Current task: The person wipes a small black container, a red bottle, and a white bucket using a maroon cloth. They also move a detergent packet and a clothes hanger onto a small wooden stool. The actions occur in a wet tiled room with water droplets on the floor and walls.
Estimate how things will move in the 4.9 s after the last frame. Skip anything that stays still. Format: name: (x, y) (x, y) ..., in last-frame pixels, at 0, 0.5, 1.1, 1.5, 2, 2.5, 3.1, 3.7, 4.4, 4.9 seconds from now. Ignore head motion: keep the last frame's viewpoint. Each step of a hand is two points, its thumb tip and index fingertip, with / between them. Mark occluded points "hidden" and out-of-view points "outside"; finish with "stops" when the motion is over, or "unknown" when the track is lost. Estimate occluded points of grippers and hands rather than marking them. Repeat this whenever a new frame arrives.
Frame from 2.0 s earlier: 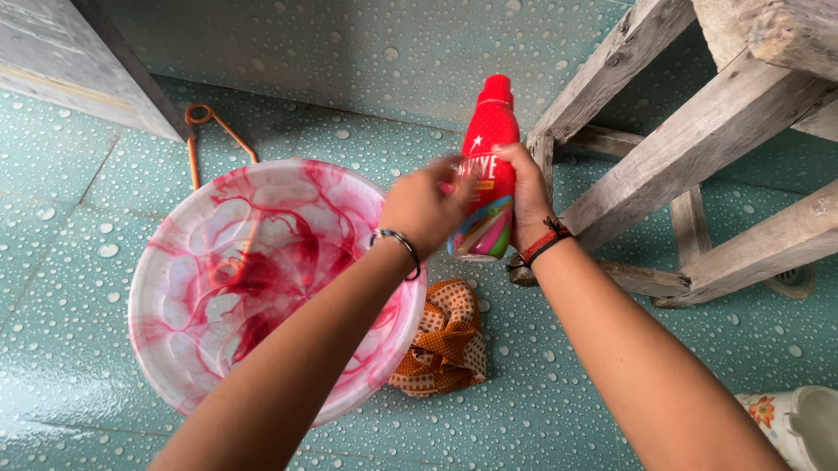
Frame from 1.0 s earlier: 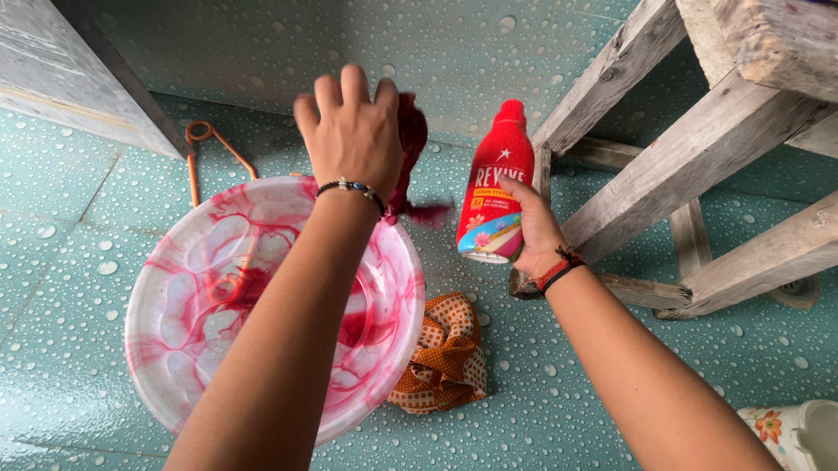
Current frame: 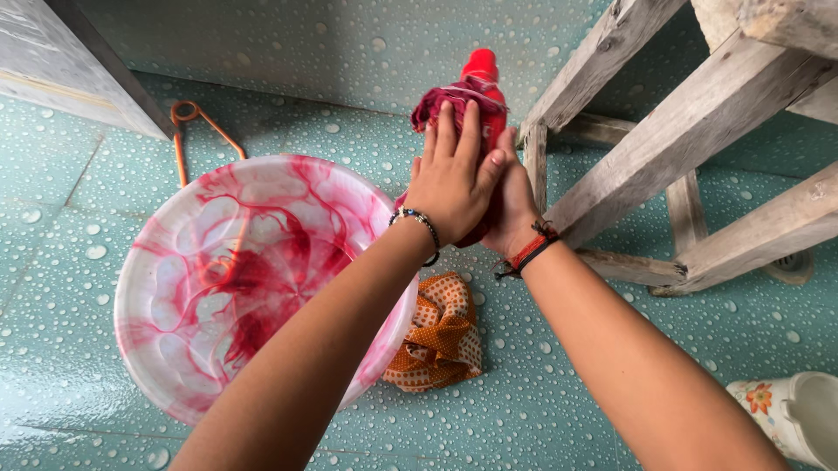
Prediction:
red Revive bottle: (484, 137) (441, 204) (412, 174) (461, 146) (282, 164) (249, 236) (345, 132) (395, 224) (463, 130) (440, 156)
maroon cloth: (452, 111) (416, 130) (368, 128) (448, 194) (215, 187) (237, 224) (319, 176) (390, 146) (422, 153) (387, 164)
left hand: (501, 161)/(468, 107) (432, 82)/(405, 67) (315, 78)/(328, 101) (434, 132)/(429, 129) (275, 131)/(215, 114) (169, 183)/(239, 197) (381, 188)/(361, 137) (356, 90)/(330, 55) (414, 152)/(409, 133) (340, 137)/(360, 158)
right hand: (513, 126)/(444, 124) (453, 231)/(423, 229) (449, 222)/(425, 154) (484, 142)/(434, 144) (310, 160)/(261, 177) (265, 211)/(243, 219) (388, 146)/(352, 138) (422, 173)/(367, 190) (471, 109)/(425, 121) (443, 129)/(419, 139)

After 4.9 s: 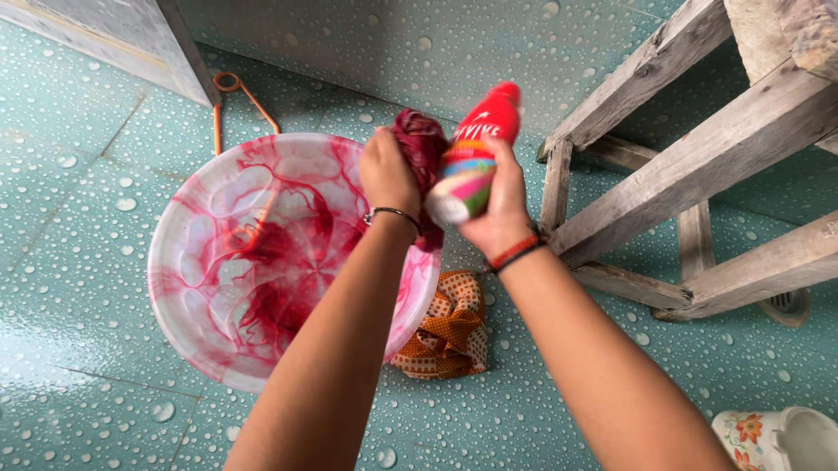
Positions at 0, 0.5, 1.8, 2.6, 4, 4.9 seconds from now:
red Revive bottle: (477, 154) (449, 138) (402, 152) (428, 164) (403, 173) (436, 180)
maroon cloth: (420, 157) (459, 205) (416, 225) (508, 149) (529, 131) (457, 200)
left hand: (379, 125)/(394, 148) (490, 168)/(431, 107) (404, 104)/(387, 106) (416, 74)/(412, 86) (331, 57)/(344, 93) (414, 71)/(416, 112)
right hand: (483, 128)/(458, 136) (473, 159)/(439, 147) (424, 208)/(425, 189) (535, 116)/(520, 116) (589, 92)/(581, 80) (450, 115)/(417, 131)

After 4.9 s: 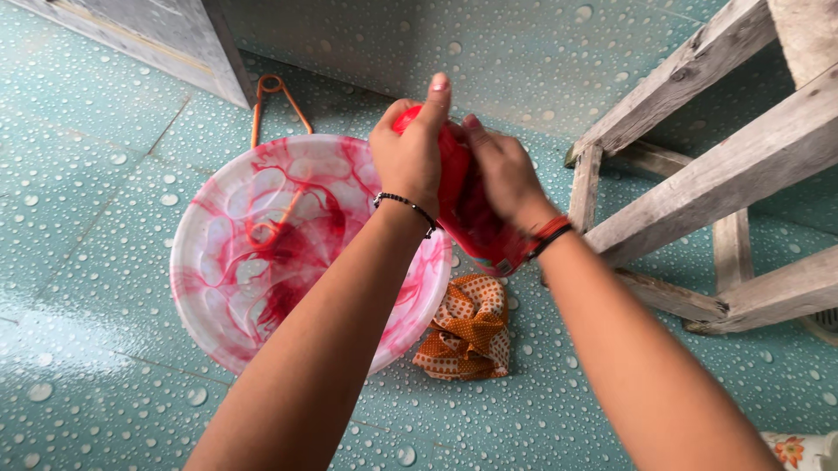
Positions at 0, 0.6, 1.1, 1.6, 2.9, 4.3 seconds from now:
red Revive bottle: (458, 183) (451, 198) (459, 138) (462, 116) (435, 195) (449, 153)
maroon cloth: (479, 203) (515, 266) (500, 224) (470, 228) (508, 207) (491, 172)
left hand: (437, 78)/(440, 118) (400, 79)/(391, 81) (469, 165)/(466, 158) (477, 167)/(431, 147) (395, 208)/(416, 172) (453, 141)/(447, 148)
right hand: (473, 120)/(441, 135) (506, 244)/(465, 236) (492, 184)/(477, 199) (484, 179)/(459, 201) (490, 227)/(492, 193) (514, 118)/(500, 131)

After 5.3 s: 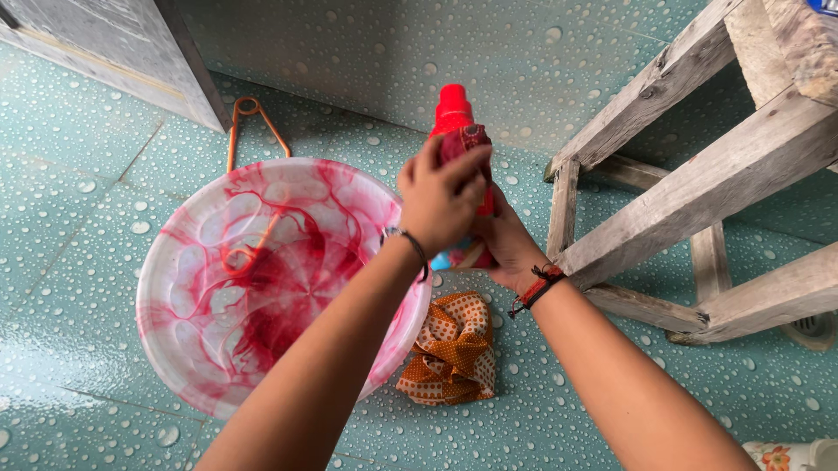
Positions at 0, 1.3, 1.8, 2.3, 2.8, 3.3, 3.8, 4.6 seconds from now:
red Revive bottle: (458, 170) (485, 132) (500, 132) (450, 191) (432, 176) (435, 167) (445, 214) (452, 173)
maroon cloth: (465, 147) (454, 169) (345, 119) (454, 106) (393, 166) (415, 197) (429, 150) (431, 107)
left hand: (482, 176)/(492, 151) (441, 221)/(479, 215) (342, 154)/(364, 117) (444, 130)/(463, 102) (375, 79)/(400, 81) (392, 120)/(414, 138) (413, 186)/(446, 159) (428, 153)/(445, 110)
right hand: (458, 219)/(467, 171) (510, 126)/(449, 131) (535, 110)/(486, 121) (474, 163)/(441, 143) (467, 190)/(444, 148) (437, 204)/(465, 143) (443, 249)/(457, 182) (449, 235)/(475, 166)

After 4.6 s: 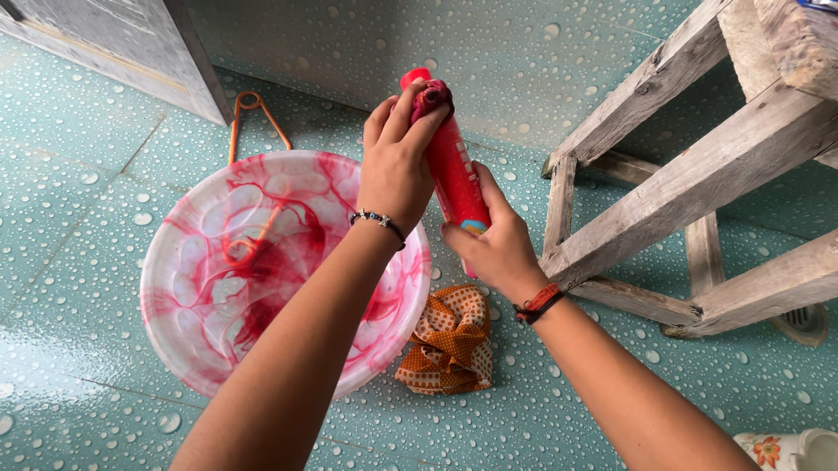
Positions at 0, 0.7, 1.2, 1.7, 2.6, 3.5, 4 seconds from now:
red Revive bottle: (450, 167) (450, 156) (498, 155) (450, 193) (507, 146) (508, 100) outside
maroon cloth: (431, 102) (399, 133) (493, 199) (449, 114) (484, 203) (398, 190) (510, 90)
left hand: (427, 148)/(445, 105) (410, 153)/(415, 128) (469, 230)/(499, 206) (430, 145)/(464, 113) (471, 244)/(499, 223) (397, 142)/(400, 150) (541, 34)/(529, 19)
right hand: (447, 228)/(473, 161) (472, 173)/(436, 172) (527, 158)/(470, 175) (479, 179)/(435, 189) (548, 136)/(485, 140) (497, 150)/(497, 109) outside

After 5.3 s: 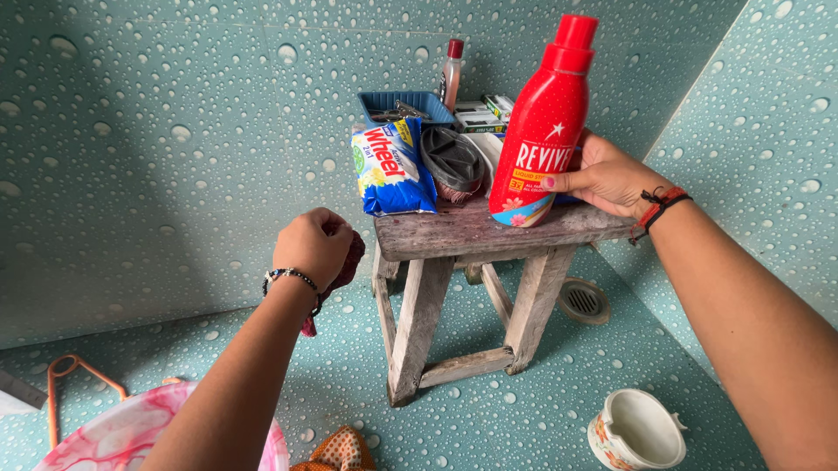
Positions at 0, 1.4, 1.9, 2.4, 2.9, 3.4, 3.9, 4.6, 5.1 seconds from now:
red Revive bottle: (542, 131) (537, 132) (541, 131) (625, 142) (624, 133) (629, 127) (631, 127) hidden hidden
maroon cloth: (344, 266) (343, 268) (343, 265) (342, 270) (341, 272) (340, 272) (342, 273) (181, 387) (217, 410)
left hand: (345, 229)/(341, 229) (344, 233)/(340, 232) (344, 231)/(340, 231) (343, 236)/(339, 237) (343, 239)/(338, 239) (341, 242)/(336, 241) (342, 240)/(337, 240) (169, 356)/(173, 357) (202, 390)/(204, 367)
right hand: (549, 180)/(541, 135) (484, 177)/(592, 123) (490, 178)/(585, 116) (574, 191)/(658, 131) (571, 185)/(661, 126) (570, 185)/(657, 134) (623, 163)/(675, 153) (304, 349)/(300, 326) (332, 389)/(330, 373)

